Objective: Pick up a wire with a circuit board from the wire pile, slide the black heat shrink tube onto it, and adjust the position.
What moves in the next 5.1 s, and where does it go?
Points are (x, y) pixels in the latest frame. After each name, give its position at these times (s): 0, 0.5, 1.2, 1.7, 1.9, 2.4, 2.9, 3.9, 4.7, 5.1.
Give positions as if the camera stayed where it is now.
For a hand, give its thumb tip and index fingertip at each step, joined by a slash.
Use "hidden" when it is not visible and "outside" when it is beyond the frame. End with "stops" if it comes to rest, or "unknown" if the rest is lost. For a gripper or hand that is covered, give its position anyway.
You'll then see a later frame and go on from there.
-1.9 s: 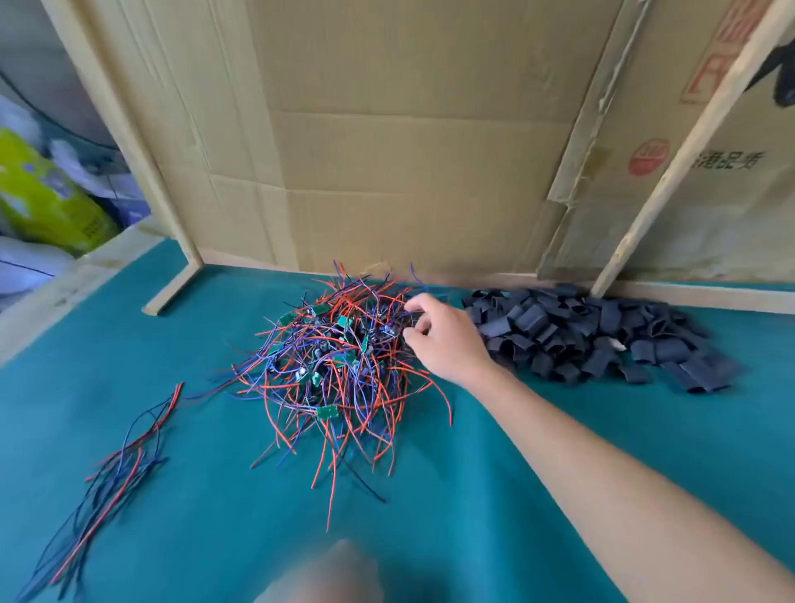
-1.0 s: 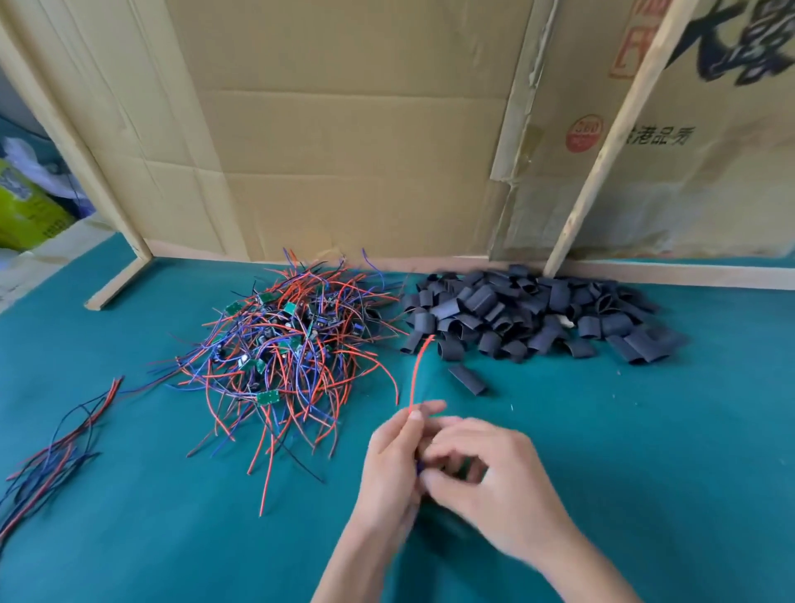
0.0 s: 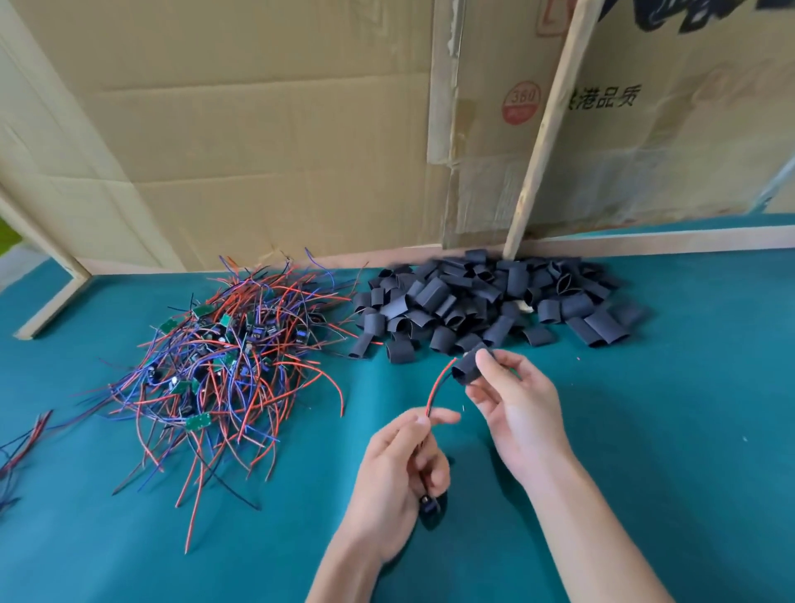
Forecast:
circuit board with red and black wires: (426, 495) (428, 505) (432, 506) (441, 453) (453, 441) (438, 429) (443, 427) (463, 417) (625, 412) (625, 412)
black heat shrink tube: (470, 366) (473, 366) (472, 374) (472, 381) (506, 365) (454, 398) (454, 406) (465, 414) (621, 415) (621, 415)
left hand: (433, 422)/(459, 423) (433, 432)/(460, 427) (430, 429)/(462, 431) (451, 440)/(452, 419) (457, 447)/(469, 439) (430, 446)/(434, 410) (432, 438)/(441, 401) (466, 431)/(456, 451) (238, 340)/(230, 326) (424, 417)/(424, 417)
right hand: (477, 357)/(489, 361) (480, 356)/(494, 366) (467, 367)/(491, 367) (469, 376)/(478, 354) (510, 360)/(520, 353) (447, 393)/(472, 342) (444, 392)/(463, 353) (451, 416)/(435, 391) (448, 399)/(452, 359) (449, 375)/(476, 346)

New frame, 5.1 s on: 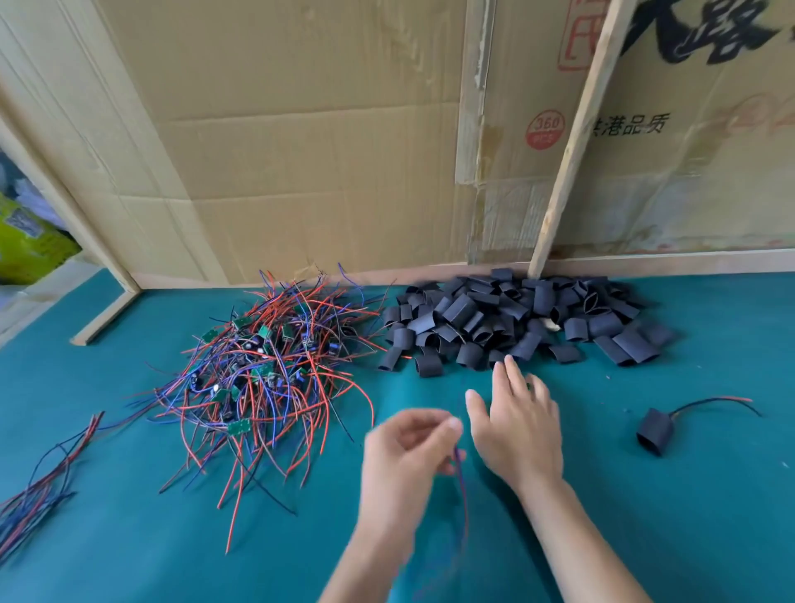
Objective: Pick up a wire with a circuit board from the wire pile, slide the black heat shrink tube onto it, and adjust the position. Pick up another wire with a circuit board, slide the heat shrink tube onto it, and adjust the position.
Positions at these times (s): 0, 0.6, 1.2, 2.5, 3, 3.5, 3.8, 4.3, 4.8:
circuit board with black, blue and red wires: (452, 450) (452, 437) (458, 441) (453, 446) (429, 439) (454, 456) (453, 467) (443, 471) (464, 488)
black heat shrink tube: (497, 358) (477, 428) (467, 417) (458, 426) (477, 450) (520, 445) (498, 439) (514, 405) (532, 382)
left hand: (454, 429)/(454, 429) (459, 453)/(458, 432) (461, 458)/(459, 451) (453, 457)/(445, 452) (431, 451)/(439, 432) (435, 471)/(466, 455) (479, 455)/(483, 463) (463, 449)/(473, 463) (490, 466)/(493, 473)
right hand: (477, 389)/(503, 361) (476, 415)/(488, 426) (464, 423)/(475, 413) (453, 431)/(459, 426) (459, 481)/(440, 444) (489, 442)/(474, 420) (470, 418)/(460, 408) (517, 412)/(498, 384) (542, 373)/(534, 374)

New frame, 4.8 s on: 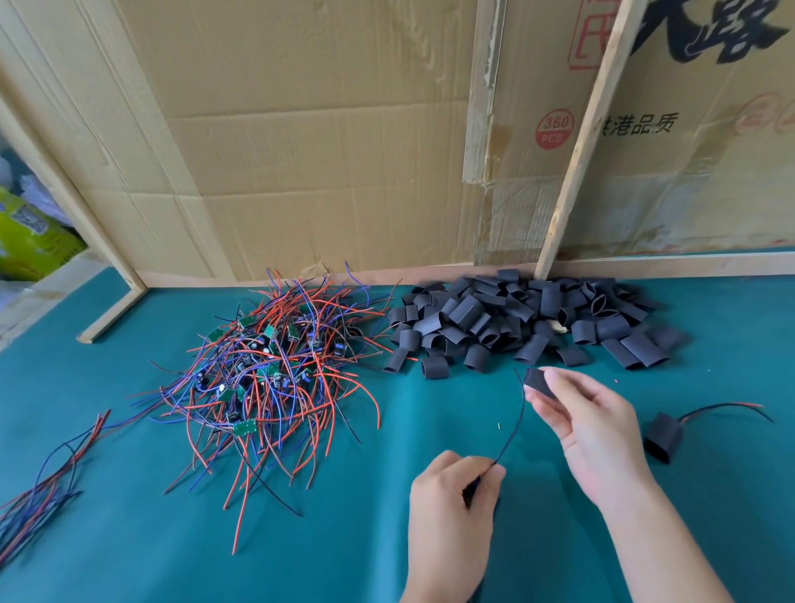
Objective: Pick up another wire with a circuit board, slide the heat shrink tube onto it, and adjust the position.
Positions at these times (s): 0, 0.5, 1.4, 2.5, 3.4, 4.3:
circuit board with black, blue and red wires: (472, 489) (476, 491) (480, 494) (444, 458) (481, 478) (443, 470)
black heat shrink tube: (540, 383) (534, 382) (528, 407) (459, 437) (535, 392) (474, 409)
left hand: (498, 467)/(501, 474) (500, 467)/(503, 476) (501, 475)/(512, 453) (455, 447)/(462, 471) (494, 464)/(501, 460) (449, 469)/(452, 436)
right hand: (551, 374)/(542, 375) (539, 390)/(539, 375) (529, 402)/(523, 384) (450, 422)/(460, 416) (529, 384)/(506, 365) (450, 406)/(437, 422)

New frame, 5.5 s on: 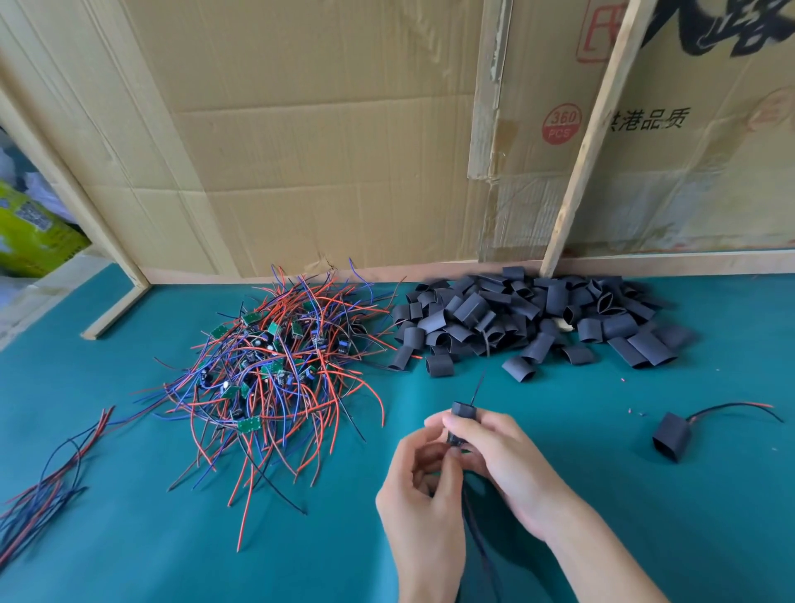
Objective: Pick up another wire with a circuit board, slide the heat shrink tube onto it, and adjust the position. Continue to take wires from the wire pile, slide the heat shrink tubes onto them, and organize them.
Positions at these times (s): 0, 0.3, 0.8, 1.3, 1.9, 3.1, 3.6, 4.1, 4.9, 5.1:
circuit board with black, blue and red wires: (455, 441) (444, 437) (487, 461) (482, 461) (496, 460) (648, 420) stops
black heat shrink tube: (462, 416) (446, 428) (489, 456) (482, 457) (496, 457) (647, 419) stops
circuit board with long red and black wires: hidden hidden hidden hidden hidden (322, 361) (482, 452) (447, 441) (433, 447) (426, 447)
black heat shrink tube: (518, 369) (518, 369) (518, 369) (518, 369) (511, 374) (500, 467) (522, 451) (491, 443) (581, 402) (573, 402)
left hand: (452, 455)/(452, 433) (445, 450)/(439, 426) (478, 475)/(497, 470) (470, 475)/(489, 466) (487, 466)/(494, 452) (322, 368)/(319, 356) (490, 461)/(507, 447) (456, 428)/(467, 430) (439, 430)/(459, 442) (427, 428)/(447, 442)
right hand: (440, 416)/(426, 425) (426, 432)/(411, 450) (511, 406)/(517, 368) (509, 401)/(520, 369) (532, 372)/(518, 368) (508, 453)/(525, 464) (523, 439)/(522, 451) (473, 458)/(468, 423) (572, 399)/(572, 399) (574, 398)/(568, 405)

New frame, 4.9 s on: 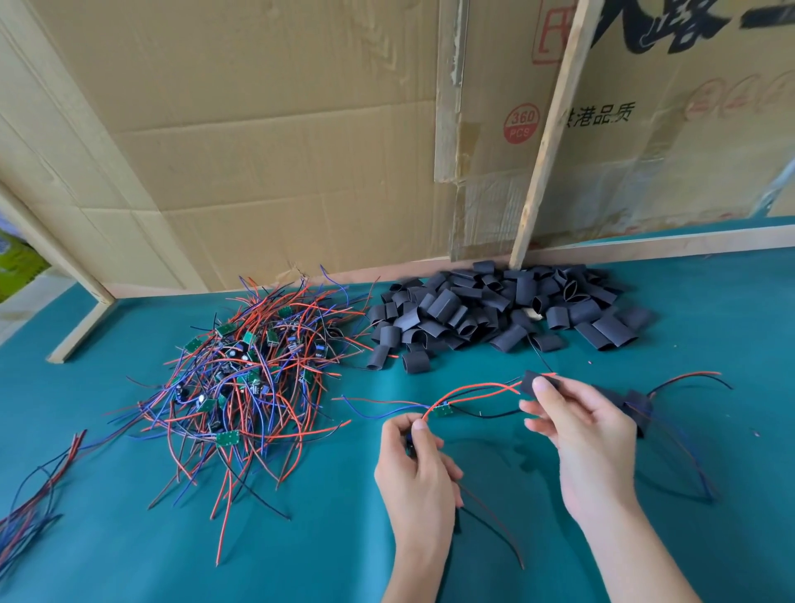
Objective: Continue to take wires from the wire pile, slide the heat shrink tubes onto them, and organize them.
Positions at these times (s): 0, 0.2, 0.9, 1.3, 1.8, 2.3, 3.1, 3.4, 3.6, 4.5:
circuit board with long red and black wires: (410, 441) (403, 442) (405, 443) (419, 443) (421, 438) (427, 439) (447, 443) (451, 434) (461, 433) (482, 439)
black heat shrink tube: (534, 384) (529, 385) (522, 388) (545, 383) (534, 388) (510, 398) (519, 393) (480, 415) (484, 416) (485, 433)
left hand: (416, 425)/(434, 434) (404, 424)/(422, 436) (405, 424)/(420, 433) (420, 425)/(436, 430) (424, 424)/(442, 426) (433, 425)/(448, 428) (460, 428)/(470, 428) (471, 437)/(471, 422) (454, 451)/(479, 411) (483, 439)/(489, 444)
right hand: (540, 384)/(539, 384) (541, 383)/(536, 390) (528, 386)/(526, 390) (547, 378)/(549, 390) (538, 380)/(540, 391) (512, 397)/(515, 394) (531, 386)/(525, 381) (481, 409)/(488, 399) (487, 408)/(494, 405) (471, 412)/(485, 419)

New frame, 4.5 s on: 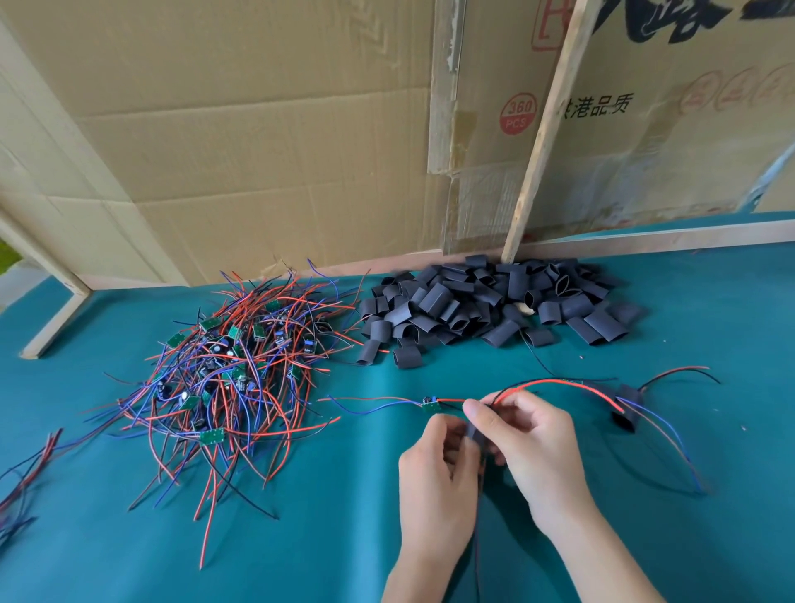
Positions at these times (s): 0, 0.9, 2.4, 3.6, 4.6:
circuit board with long red and black wires: (475, 435) (657, 437) stops
black heat shrink tube: (478, 429) (657, 437) stops
circuit board with red, black and blue wires: (430, 403) (425, 428) (447, 439) (475, 453) (470, 452)
black heat shrink tube: (501, 333) (502, 333) (560, 384) (615, 390) (521, 396)
left hand: (476, 435)/(481, 440) (454, 503)/(459, 450) (468, 434)/(469, 416) (496, 454)/(508, 428) (487, 450)/(494, 435)
right hand: (464, 408)/(478, 415) (517, 343)/(510, 327) (584, 363)/(554, 367) (648, 369)/(628, 383) (550, 370)/(523, 387)

